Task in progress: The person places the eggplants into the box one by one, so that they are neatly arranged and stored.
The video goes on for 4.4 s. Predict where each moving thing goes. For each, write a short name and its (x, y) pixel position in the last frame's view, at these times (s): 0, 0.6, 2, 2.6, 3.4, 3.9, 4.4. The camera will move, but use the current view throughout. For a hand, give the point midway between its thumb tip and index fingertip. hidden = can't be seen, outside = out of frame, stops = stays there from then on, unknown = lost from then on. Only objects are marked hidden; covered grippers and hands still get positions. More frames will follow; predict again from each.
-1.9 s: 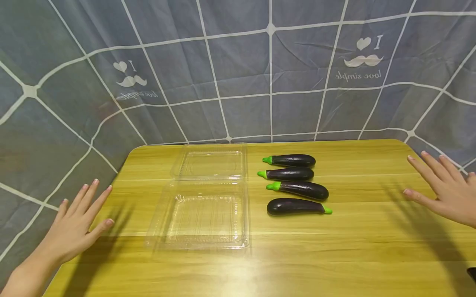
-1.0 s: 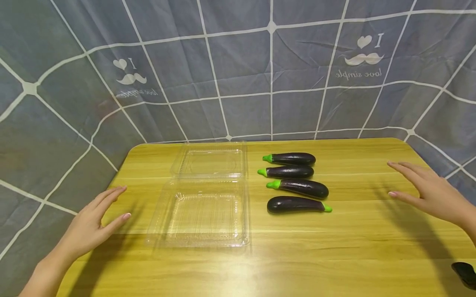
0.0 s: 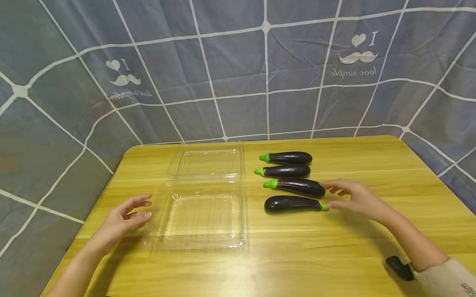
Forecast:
dark purple eggplant with green stem: (295, 203) (295, 203) (292, 204) (290, 203) (279, 195) (267, 193) (251, 190)
right hand: (322, 196) (305, 200) (295, 205) (294, 203) (284, 195) (271, 194) (254, 191)

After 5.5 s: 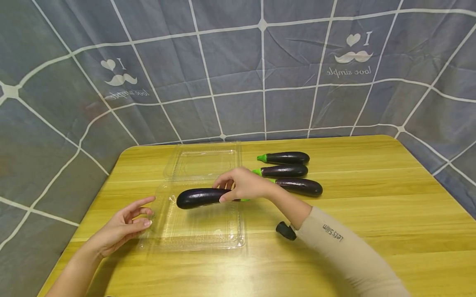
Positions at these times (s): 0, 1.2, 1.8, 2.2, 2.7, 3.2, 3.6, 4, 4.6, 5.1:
dark purple eggplant with green stem: (210, 196) (197, 199) (197, 203) stops
right hand: (214, 197) (196, 201) (197, 204) (197, 204) (195, 202) (201, 199) (215, 195) (235, 191) (263, 190) (281, 188)

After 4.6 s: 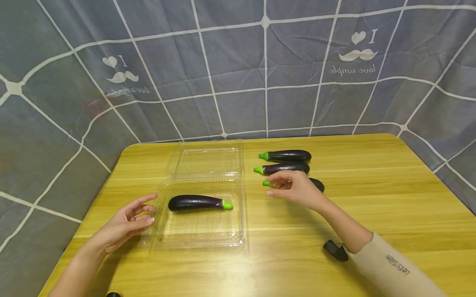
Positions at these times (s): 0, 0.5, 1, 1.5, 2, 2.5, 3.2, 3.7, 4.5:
right hand: (265, 189) (283, 187) (296, 183) (306, 179) (311, 179) (309, 180) (308, 184) stops

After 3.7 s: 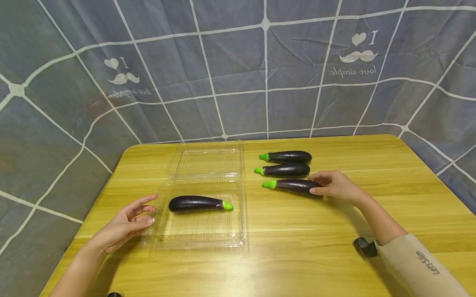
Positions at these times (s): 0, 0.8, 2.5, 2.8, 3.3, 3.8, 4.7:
dark purple eggplant with green stem: (295, 186) (293, 186) (279, 186) (275, 187) (263, 190) (247, 192) (215, 199)
right hand: (307, 186) (305, 186) (294, 186) (290, 187) (278, 188) (262, 190) (229, 195)

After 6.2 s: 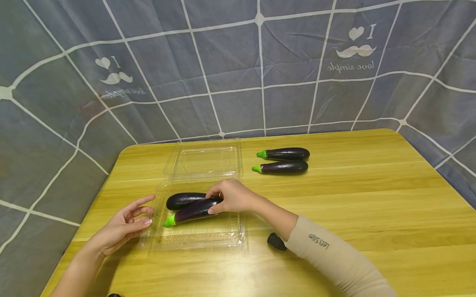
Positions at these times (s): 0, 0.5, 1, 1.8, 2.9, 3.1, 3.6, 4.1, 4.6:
right hand: (204, 207) (205, 209) (207, 210) (206, 207) (256, 189) (268, 184) (288, 173) (300, 165) (299, 162)

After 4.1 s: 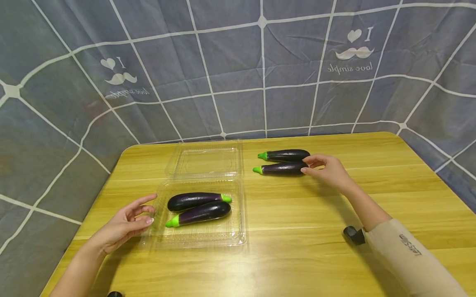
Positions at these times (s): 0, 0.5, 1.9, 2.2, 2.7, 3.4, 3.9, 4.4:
right hand: (301, 166) (300, 163) (296, 168) (296, 168) (295, 170) (295, 172) (297, 174) (301, 177)

